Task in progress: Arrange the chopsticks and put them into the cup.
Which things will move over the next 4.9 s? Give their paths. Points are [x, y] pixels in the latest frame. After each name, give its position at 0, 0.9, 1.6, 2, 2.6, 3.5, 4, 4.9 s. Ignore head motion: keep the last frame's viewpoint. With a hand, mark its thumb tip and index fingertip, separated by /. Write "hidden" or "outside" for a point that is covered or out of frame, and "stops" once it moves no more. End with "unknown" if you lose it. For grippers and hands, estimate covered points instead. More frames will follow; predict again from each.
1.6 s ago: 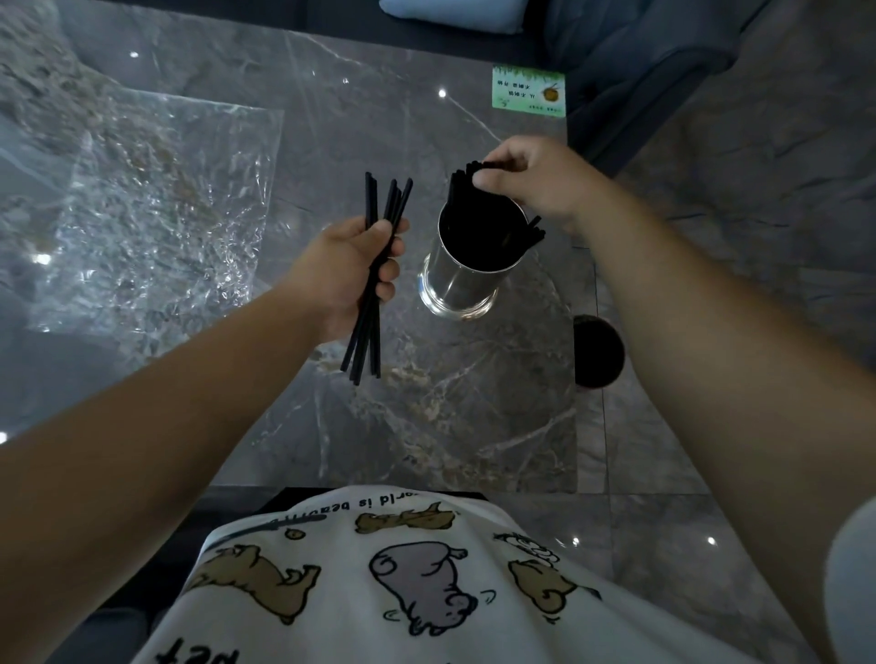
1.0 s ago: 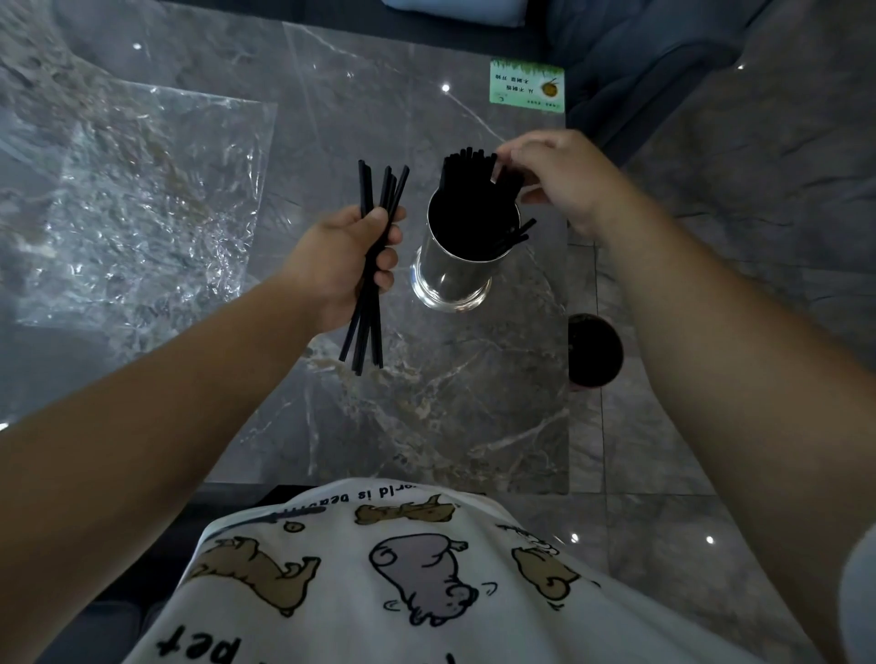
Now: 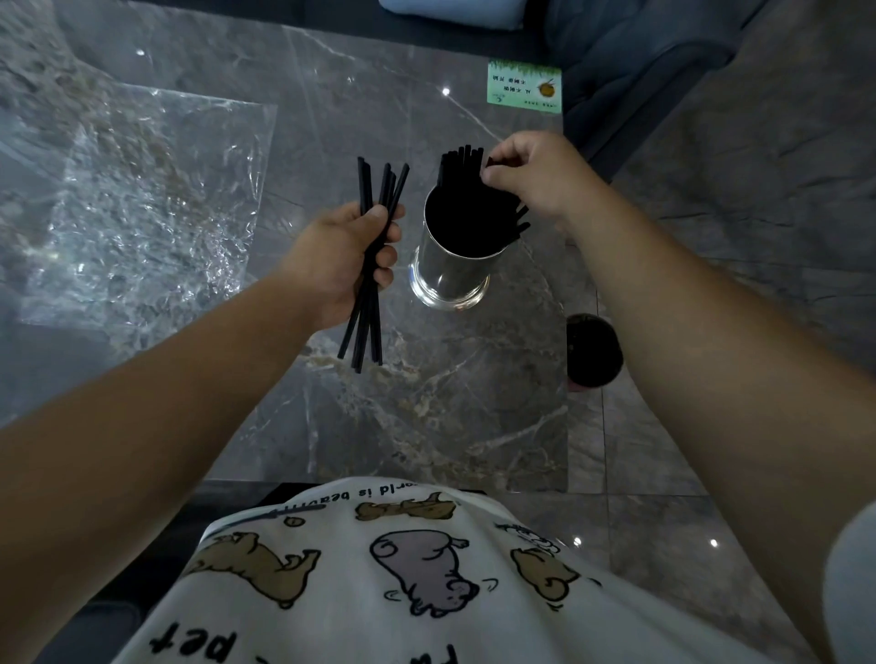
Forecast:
bundle of black chopsticks: [370, 263] [385, 251] [373, 272] [371, 270] [368, 265] [364, 263] [366, 257] [369, 257]
single black chopstick: [486, 178] [430, 236] hidden hidden hidden hidden hidden hidden
left hand: [382, 213]/[404, 217] [400, 204]/[413, 207] [393, 221]/[402, 228] [383, 218]/[397, 227] [378, 211]/[393, 219] [375, 210]/[390, 218] [380, 205]/[394, 213] [382, 205]/[395, 212]
right hand: [480, 175]/[480, 168] [436, 120]/[439, 130] [504, 119]/[500, 137] [497, 156]/[498, 151] [490, 179]/[479, 170] [474, 172]/[474, 170] [464, 177]/[464, 168] [465, 179]/[462, 166]

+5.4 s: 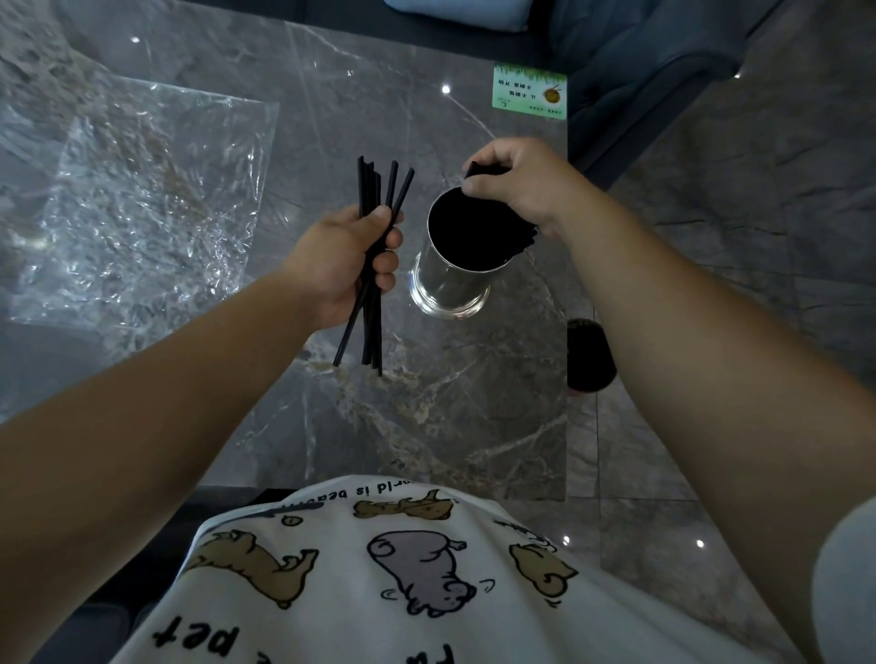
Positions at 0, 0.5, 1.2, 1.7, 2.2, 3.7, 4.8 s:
bundle of black chopsticks: [372, 264] [365, 265] [361, 281] [296, 293] [205, 266] [334, 295] [326, 291]
metal cup: [460, 257] [460, 257] [452, 245] [447, 231] stops
left hand: [387, 212]/[400, 221] [381, 213]/[394, 220] [375, 227]/[391, 236] [297, 234]/[304, 246] [208, 217]/[199, 216] [348, 243]/[355, 242] [342, 239]/[349, 238]
right hand: [461, 188]/[462, 177] [470, 187]/[451, 160] [461, 243]/[481, 220] [508, 238]/[509, 236] [239, 362]/[266, 334] [497, 180]/[496, 178] [486, 169]/[495, 161]

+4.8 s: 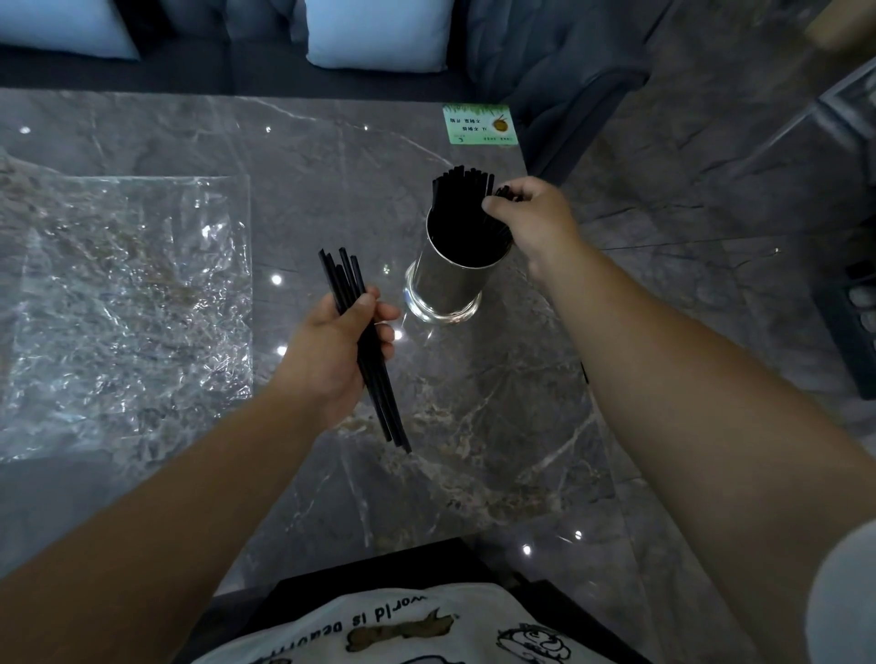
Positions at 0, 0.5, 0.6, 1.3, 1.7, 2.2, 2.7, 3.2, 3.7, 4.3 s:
bundle of black chopsticks: [367, 349] [360, 342] [357, 340] [300, 393] [255, 357] [302, 321] [340, 368] [388, 434] [395, 398] [493, 299]
single black chopstick: [497, 203] [505, 157] [509, 132] [318, 371] hidden hidden hidden hidden hidden hidden
left hand: [372, 295]/[381, 293] [366, 283]/[378, 282] [367, 278]/[379, 278] [318, 329]/[338, 327] [226, 284]/[238, 279] [162, 261]/[208, 279] [379, 363]/[371, 383] [433, 407]/[430, 431] [439, 379]/[423, 411] [468, 363]/[474, 378]
right hand: [484, 202]/[492, 194] [538, 85]/[534, 84] [575, 4]/[571, 11] [318, 254]/[320, 258] [338, 401]/[301, 406] [411, 310]/[402, 300] [381, 213]/[374, 196] [398, 222]/[349, 300] [385, 301]/[375, 317] [505, 227]/[503, 246]

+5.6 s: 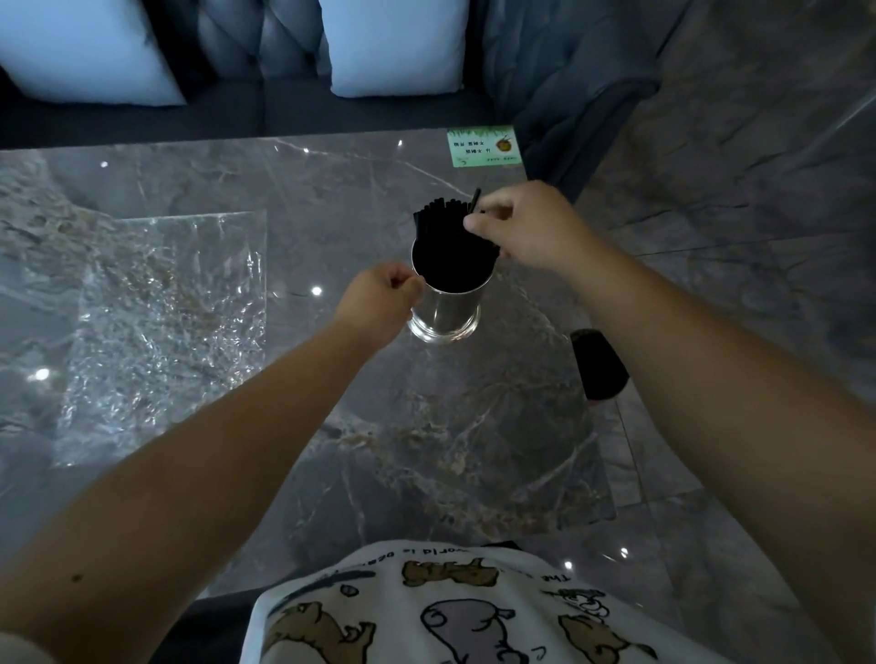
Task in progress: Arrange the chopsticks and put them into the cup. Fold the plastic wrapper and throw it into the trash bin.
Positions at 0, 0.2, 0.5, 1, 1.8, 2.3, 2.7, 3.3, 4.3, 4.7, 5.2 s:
metal cup: [449, 285] [449, 285] [450, 284] [467, 277] stops
clear plastic wrapper: [167, 333] [167, 333] [167, 333] [167, 333] [167, 333] [167, 333] [171, 333] [220, 338] [219, 368] [231, 371] [227, 378]
left hand: [416, 278]/[420, 292] [416, 269]/[416, 287] [419, 260]/[403, 240] [447, 257]/[432, 235] [417, 249]/[405, 249] [173, 403]/[182, 401] [73, 470]/[82, 439] [91, 306]/[93, 302] [94, 338]/[107, 336] [106, 338]/[104, 310] [117, 341]/[112, 317]
right hand: [467, 217]/[481, 226] [496, 216]/[485, 222] [472, 266]/[486, 248] [484, 238]/[487, 229] [490, 234]/[498, 223] [312, 377]/[312, 371] [209, 436]/[216, 406] [253, 279]/[253, 276] [252, 291]/[250, 305] [257, 321]/[251, 294] [247, 355]/[255, 321]

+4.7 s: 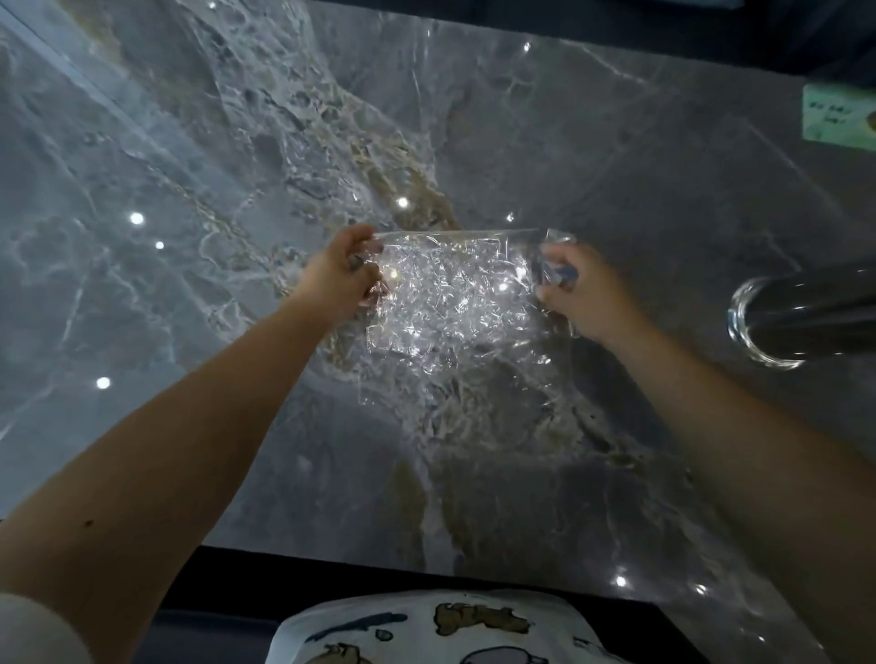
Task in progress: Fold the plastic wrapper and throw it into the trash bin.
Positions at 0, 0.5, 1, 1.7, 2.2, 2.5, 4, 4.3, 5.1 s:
clear plastic wrapper: [465, 329] [472, 340] [473, 338] [473, 333] [482, 352] [500, 368] [511, 367] [505, 358] [505, 352]
left hand: [371, 268]/[370, 232] [396, 280]/[390, 248] [449, 339]/[442, 289] [437, 337]/[446, 285] [507, 471]/[502, 404] [496, 476]/[507, 437] [452, 424]/[466, 410] [442, 375]/[443, 363] [523, 415]/[527, 358]
right hand: [538, 291]/[537, 256] [521, 330]/[533, 290] [486, 321]/[504, 261] [488, 289]/[490, 291] [541, 329]/[552, 332] [562, 359]/[567, 367] [584, 410]/[579, 405] [579, 375]/[582, 379] [582, 351]/[592, 365]

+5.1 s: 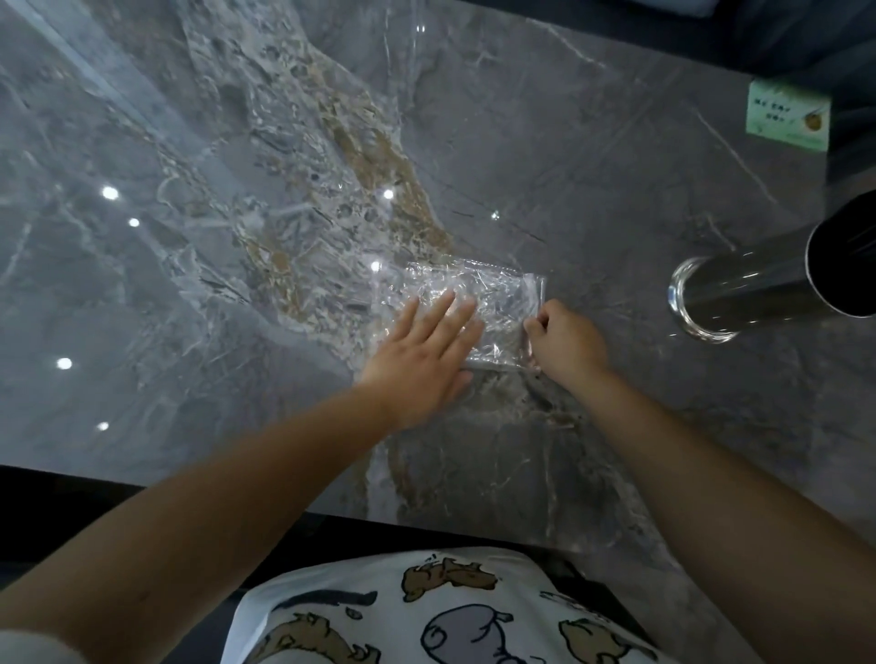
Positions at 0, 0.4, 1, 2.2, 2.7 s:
clear plastic wrapper: [458, 314] [459, 314] [461, 312] [745, 452] outside
left hand: [468, 368]/[475, 315] [463, 366]/[460, 311] [462, 368]/[460, 312] [636, 432]/[638, 413] [822, 443]/[810, 426]
right hand: [531, 316]/[540, 329] [487, 362]/[504, 310] [531, 293]/[534, 296] [812, 518]/[814, 534] outside

